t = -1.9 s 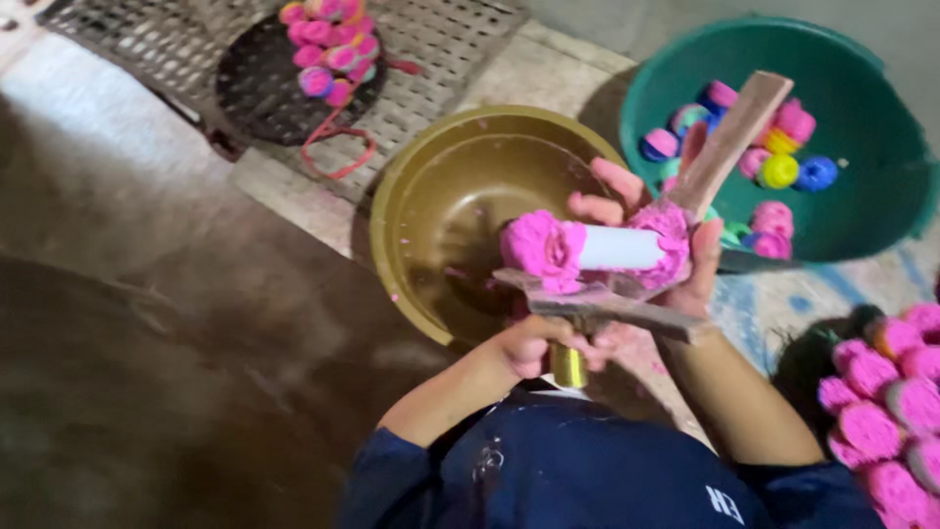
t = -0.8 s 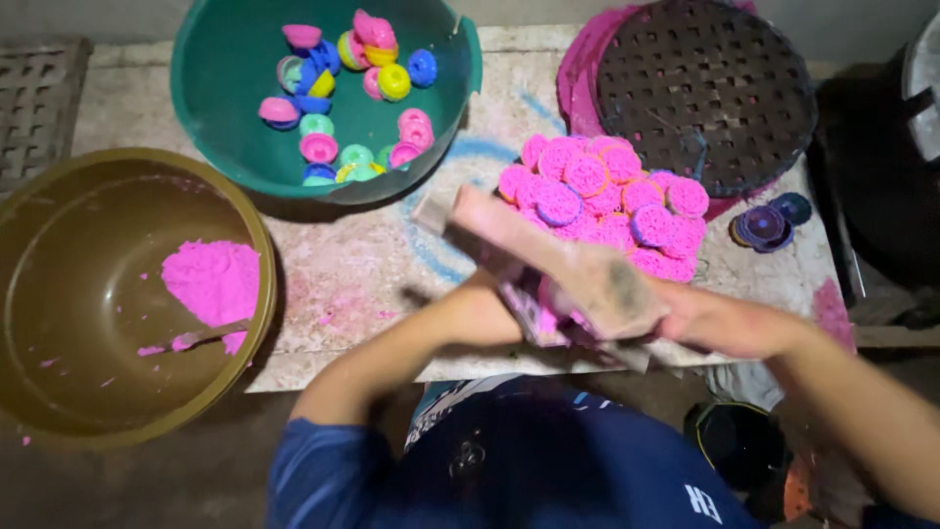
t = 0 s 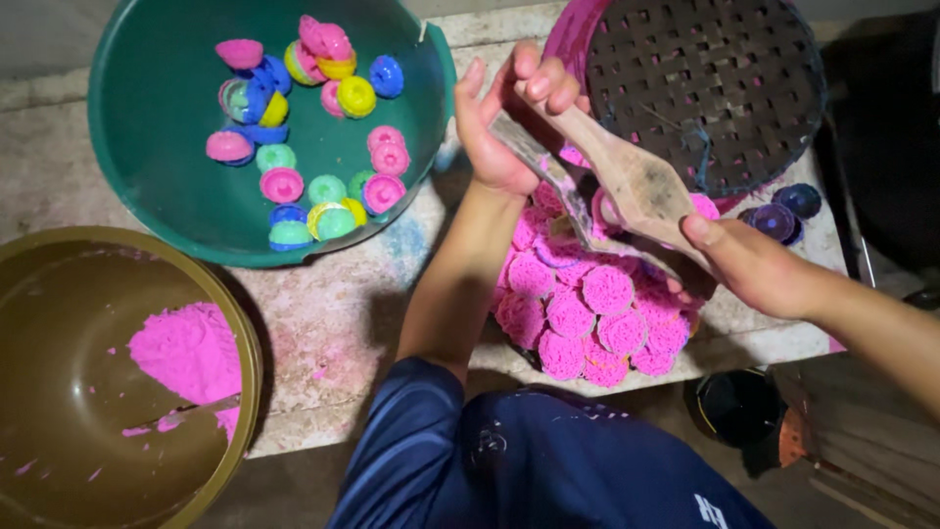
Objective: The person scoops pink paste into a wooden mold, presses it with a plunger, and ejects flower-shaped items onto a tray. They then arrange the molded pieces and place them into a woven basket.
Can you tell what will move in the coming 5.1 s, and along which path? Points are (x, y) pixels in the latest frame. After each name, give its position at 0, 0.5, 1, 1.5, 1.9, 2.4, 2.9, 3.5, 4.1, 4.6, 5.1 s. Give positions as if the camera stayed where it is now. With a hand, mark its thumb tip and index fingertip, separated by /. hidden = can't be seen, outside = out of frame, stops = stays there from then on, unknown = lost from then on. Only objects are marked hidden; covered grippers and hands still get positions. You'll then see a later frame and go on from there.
wooden press with brass plunger: (617, 195) (636, 192) (716, 153) (876, 352) (898, 327) (729, 83) (708, 101) stops
left hand: (473, 65)/(518, 80) (506, 70)/(582, 64) (519, 273)/(540, 230) (371, 186)/(365, 169) (436, 262)/(436, 243) (453, 330)/(448, 308) (458, 295)/(486, 297) (448, 243)/(468, 228) (391, 237)/(401, 226) (398, 200)/(415, 202) (436, 113)/(442, 118)
right hand: (694, 221)/(655, 259) (724, 221)/(671, 261) (801, 210)/(709, 193) (899, 451)/(798, 346) (812, 365)/(828, 351) (706, 145)/(770, 103) (726, 287)/(707, 293) (765, 294)/(767, 289) (774, 333)/(789, 323) (720, 428)/(737, 401) (812, 432)/(812, 417)

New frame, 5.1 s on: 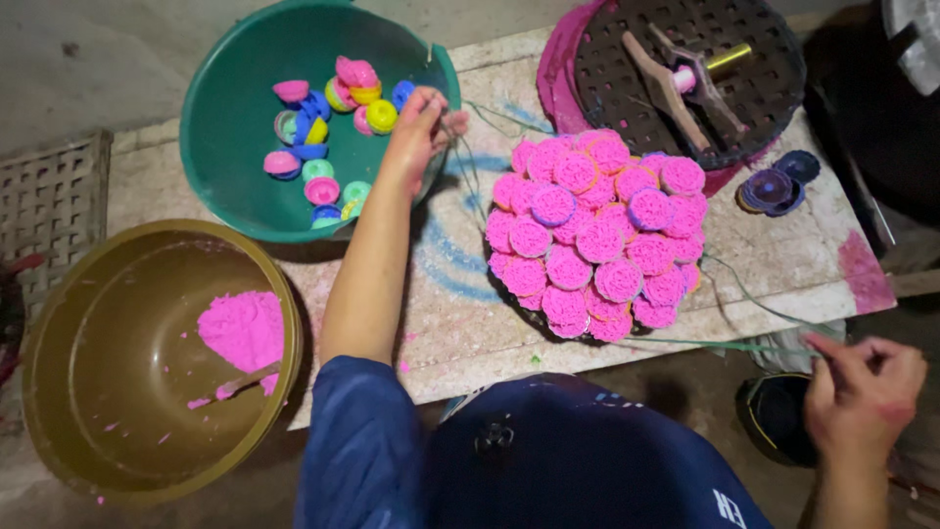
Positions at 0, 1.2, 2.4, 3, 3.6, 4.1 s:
left hand: (438, 101)/(444, 106) (531, 99)/(504, 29) (542, 171)/(522, 97) (556, 193)/(576, 144) (519, 240)/(517, 207) (325, 444)/(309, 423)
right hand: (823, 366)/(818, 347) (779, 266)/(783, 251) (741, 208)/(737, 185) (744, 209)/(735, 178) (692, 218)/(691, 208) (492, 390)/(479, 393)

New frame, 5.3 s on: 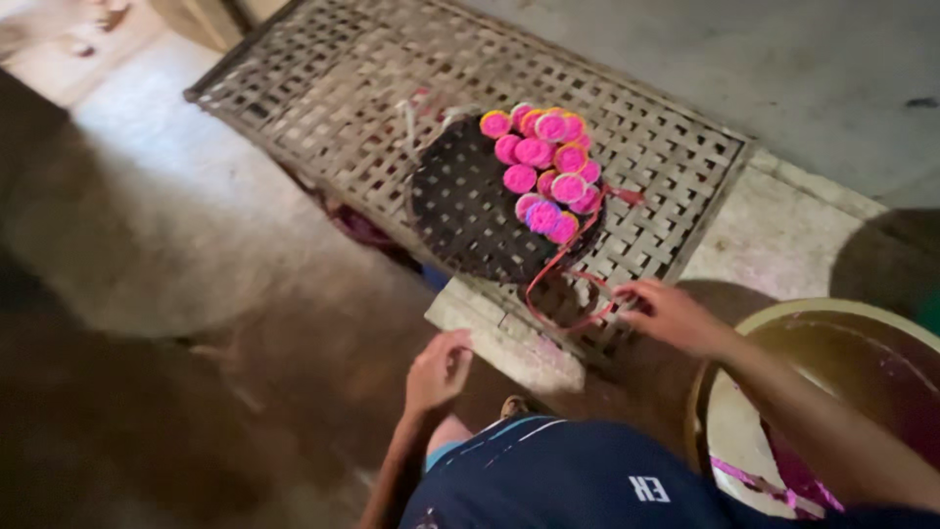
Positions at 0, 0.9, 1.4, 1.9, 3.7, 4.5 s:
dark round woven tray with red handle: (502, 198) (582, 185) (681, 166) (727, 174) (681, 158) hidden
green plastic basin of molds: outside outside outside outside hidden (508, 127)
blue plastic mold: (542, 217) (542, 217) (542, 217) hidden hidden (400, 139)
left hand: (467, 350)/(467, 335) (454, 232)/(478, 224) (511, 214)/(543, 203) (578, 191)/(596, 205) (523, 217)/(551, 190) (385, 163)/(391, 100)
right hand: (624, 316)/(615, 293) (696, 159)/(710, 159) (816, 170)/(841, 160) (767, 288)/(790, 290) unknown

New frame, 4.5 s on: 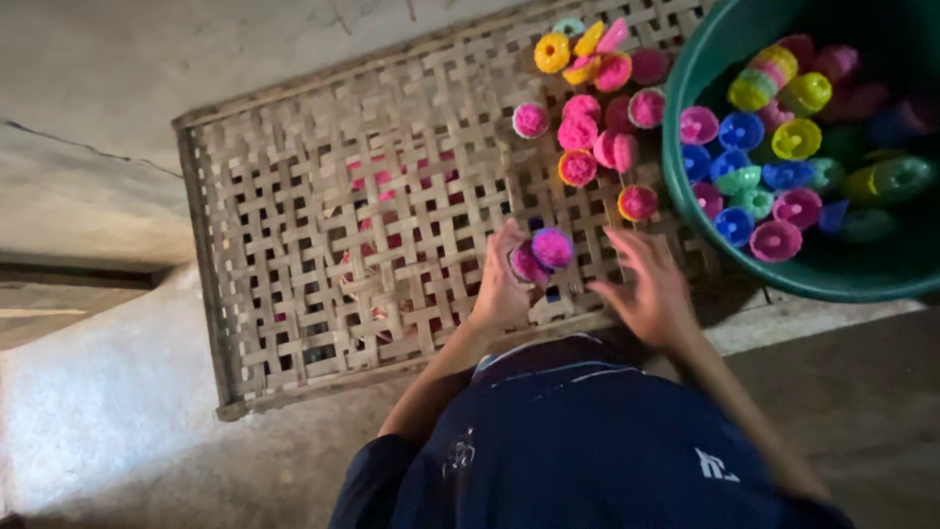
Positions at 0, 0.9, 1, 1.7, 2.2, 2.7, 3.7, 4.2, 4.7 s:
mint green plastic mold: (524, 264) (488, 248) (488, 244) (480, 245) (496, 259) (466, 258) (484, 237) (494, 225) (511, 231)
blue plastic mold: (551, 247) (477, 270) (480, 268) (493, 241) (449, 245) (447, 244) (479, 219) (498, 204) (529, 228)
yellow plastic mold: (577, 168) (577, 168) (577, 168) (577, 168) (577, 168) (577, 168) (510, 225) (516, 219) (528, 220)
pink flower-shaped cake: hidden (491, 246) (490, 241) (509, 292) stops
pink flower-shaped cake: (551, 245) (518, 274) (518, 273) (537, 237) (511, 243) (483, 227) (438, 201) stops
left hand: (549, 280)/(512, 222) (497, 274)/(468, 207) (491, 264)/(465, 209) (494, 252)/(478, 209) (490, 243)/(506, 227) (485, 265)/(472, 237) (484, 219)/(499, 201) (521, 225)/(507, 200) (531, 234)/(522, 211)
right hand: (597, 289)/(620, 229) (506, 254)/(497, 248) (511, 232)/(501, 227) (522, 256)/(519, 215) (509, 259)/(501, 238) (540, 217)/(532, 197) (513, 246)/(502, 213) (543, 212)/(541, 201) (544, 233)/(540, 221)

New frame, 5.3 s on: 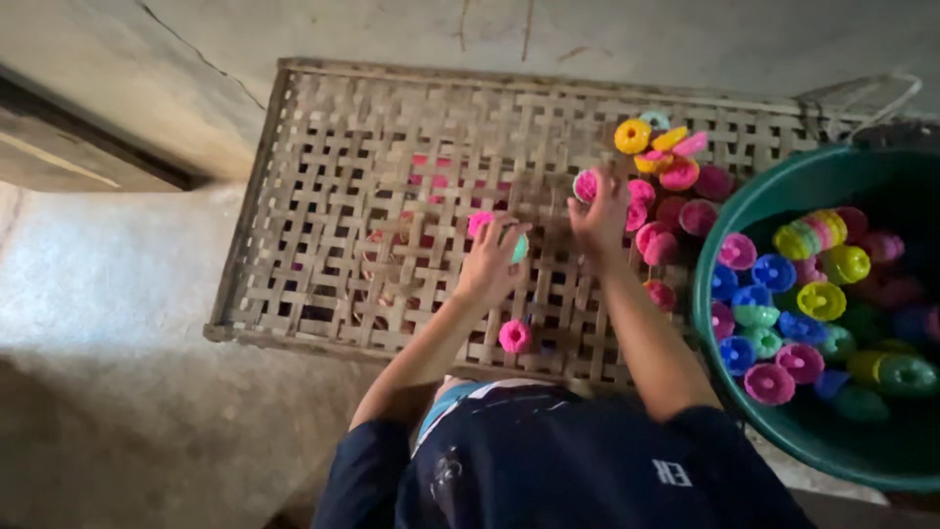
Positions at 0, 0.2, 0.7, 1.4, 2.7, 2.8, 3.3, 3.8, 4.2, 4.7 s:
mint green plastic mold: (519, 247) (483, 235) (557, 259) (545, 278) (496, 278) (493, 274) (494, 255) (500, 262) (510, 264) (523, 263)
blue plastic mold: (504, 246) (492, 235) hidden hidden (505, 282) (505, 277) (507, 254) (507, 265) (519, 268) (510, 258)
yellow plastic mold: (513, 247) (500, 237) hidden hidden (513, 284) (515, 278) (517, 250) (514, 267) (529, 273) (519, 262)
pale green plastic mold: (587, 187) (578, 199) hidden hidden (515, 281) (517, 275) hidden hidden hidden hidden
pink plastic mold: hidden hidden hidden (591, 243) (534, 284) (530, 281) (532, 281) (533, 281) (543, 289) (533, 273)
pink plastic mold: hidden hidden hidden hidden (573, 229) (573, 229) (580, 227) (580, 265) (578, 266) (559, 279)
left hand: (521, 271)/(528, 233) (503, 242)/(497, 221) (552, 281)/(566, 247) (540, 291)/(550, 262) (510, 275)/(510, 259) (511, 279)/(505, 258) (513, 263)/(496, 235) (518, 270)/(524, 248) (536, 280)/(532, 244) (534, 271)/(541, 257)
right hand: (576, 209)/(596, 179) (561, 201)/(584, 163) (601, 267)/(620, 242) (593, 239)/(595, 222) (542, 282)/(543, 275) (552, 278)/(550, 270) (563, 235)/(591, 204) (580, 285)/(586, 244) (561, 266)/(570, 250) (533, 284)/(556, 235)

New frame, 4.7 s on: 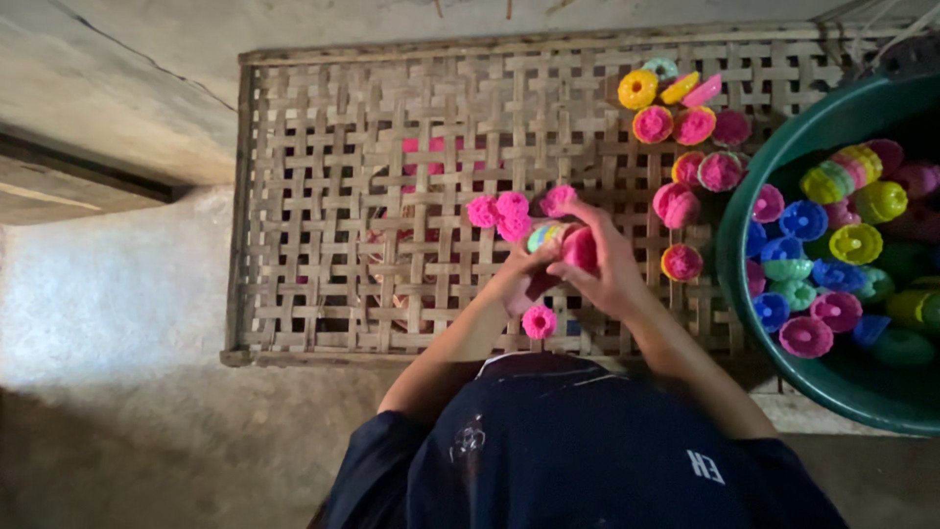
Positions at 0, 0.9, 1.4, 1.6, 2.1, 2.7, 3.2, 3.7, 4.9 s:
mint green plastic mold: (538, 238) (488, 217) (849, 288) stops
blue plastic mold: (523, 235) (502, 217) (843, 301) stops
yellow plastic mold: (534, 237) (511, 218) (834, 317) stops
pink plastic mold: (548, 245) (526, 217) (826, 337) stops
pink plastic mold: (579, 250) (533, 217) (825, 345) stops
pink plastic mold: (668, 201) (668, 201) (629, 202) (613, 203) (573, 204) (575, 257) hidden hidden hidden
pink plastic mold: (681, 209) (681, 209) (667, 216) (661, 218) (648, 225) (693, 210) (640, 233) (635, 236) (798, 211)
pink flower-shaped cake: hidden hidden hidden hidden hidden hidden (634, 314) (612, 348) (571, 288)
left hand: (552, 247)/(556, 228) (543, 233)/(496, 191) (727, 170)/(733, 117) (682, 186)/(678, 169) (583, 225)/(565, 197) (582, 277)/(593, 252) (602, 304)/(605, 263) (593, 363)/(623, 321) (571, 266)/(587, 255)
right hand: (556, 266)/(575, 209) (591, 238)/(593, 224) (651, 234)/(678, 211) (673, 193)/(683, 197) (638, 247)/(661, 214) (666, 241)/(730, 210) (629, 254)/(658, 219) (627, 253)/(647, 223) (598, 295)/(597, 272)

